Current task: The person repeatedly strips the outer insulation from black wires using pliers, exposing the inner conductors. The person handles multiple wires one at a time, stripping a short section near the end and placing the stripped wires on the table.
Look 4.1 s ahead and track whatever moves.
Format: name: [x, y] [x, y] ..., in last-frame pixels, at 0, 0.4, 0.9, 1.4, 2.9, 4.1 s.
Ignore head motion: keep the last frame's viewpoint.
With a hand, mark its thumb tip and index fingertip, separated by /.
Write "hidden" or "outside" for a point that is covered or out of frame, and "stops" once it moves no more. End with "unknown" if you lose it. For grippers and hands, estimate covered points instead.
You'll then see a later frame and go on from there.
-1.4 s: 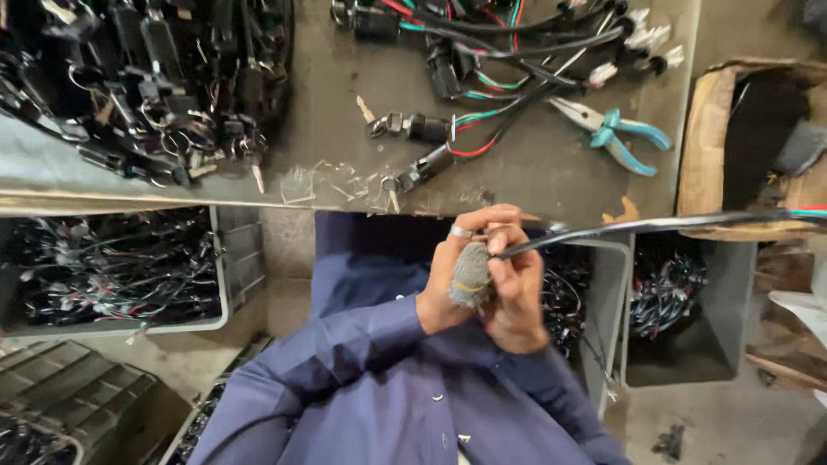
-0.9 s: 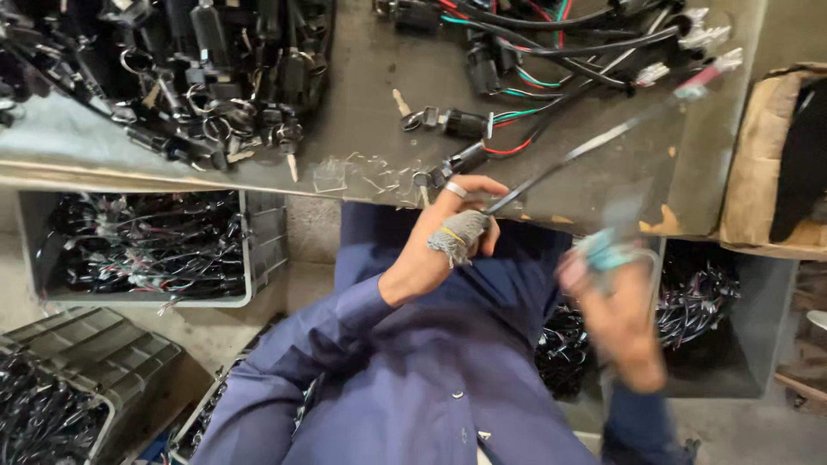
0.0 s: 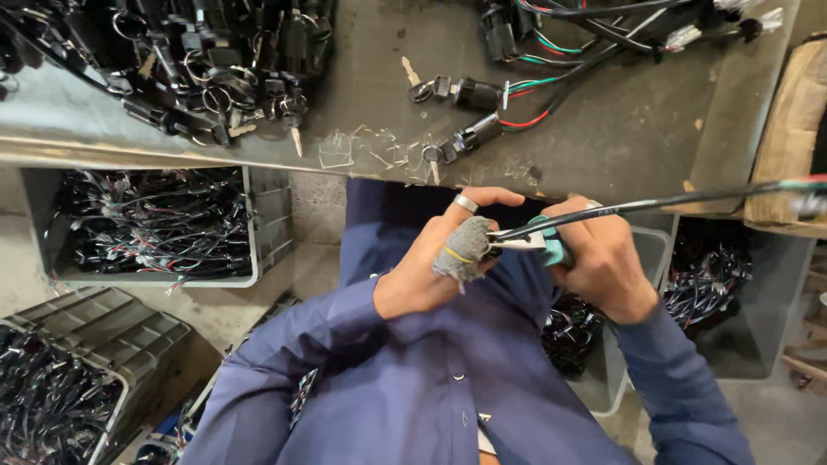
teal-handled needle-nose pliers: [543, 240] [520, 228] [511, 237] [507, 246] [614, 112] [614, 112]
ignition switch with black sleeved cable: [607, 211] [536, 129] [531, 144] [531, 152] hidden hidden
ignition switch with key and black sleeved cable: [517, 92] [517, 92] [517, 92] [517, 92] [537, 215] [541, 236]
left hand: [496, 247]/[514, 208] [483, 232]/[479, 210] [469, 238]/[466, 210] [449, 239]/[455, 198] [492, 238]/[503, 219] [500, 254]/[503, 218]
right hand: [552, 247]/[543, 213] [537, 254]/[527, 217] [523, 254]/[518, 226] [510, 269]/[511, 238] [767, 122]/[724, 141] [511, 243]/[531, 215]

